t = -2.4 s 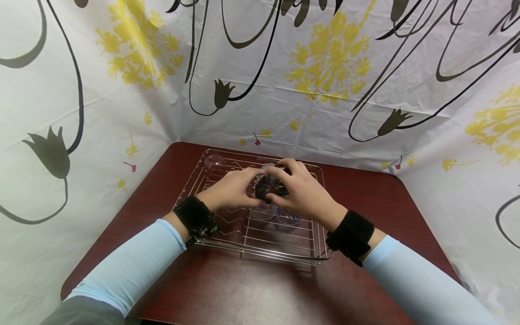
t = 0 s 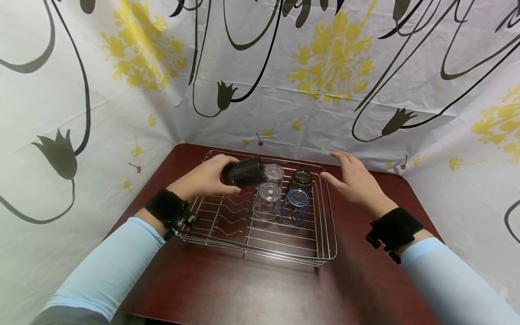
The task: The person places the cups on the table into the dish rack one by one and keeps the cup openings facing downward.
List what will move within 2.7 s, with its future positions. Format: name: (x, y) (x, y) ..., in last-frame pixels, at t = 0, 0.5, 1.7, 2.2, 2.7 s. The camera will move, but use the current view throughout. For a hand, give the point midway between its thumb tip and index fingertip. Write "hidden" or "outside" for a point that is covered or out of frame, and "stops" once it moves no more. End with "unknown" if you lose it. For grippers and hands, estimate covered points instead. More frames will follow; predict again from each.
dark smoky plastic cup: (245, 172) (238, 169) (215, 167) (215, 174) (216, 181)
left hand: (242, 177) (237, 170) (222, 164) (223, 172) (223, 178)
right hand: (330, 163) (351, 167) (361, 181) (360, 184) (359, 187)

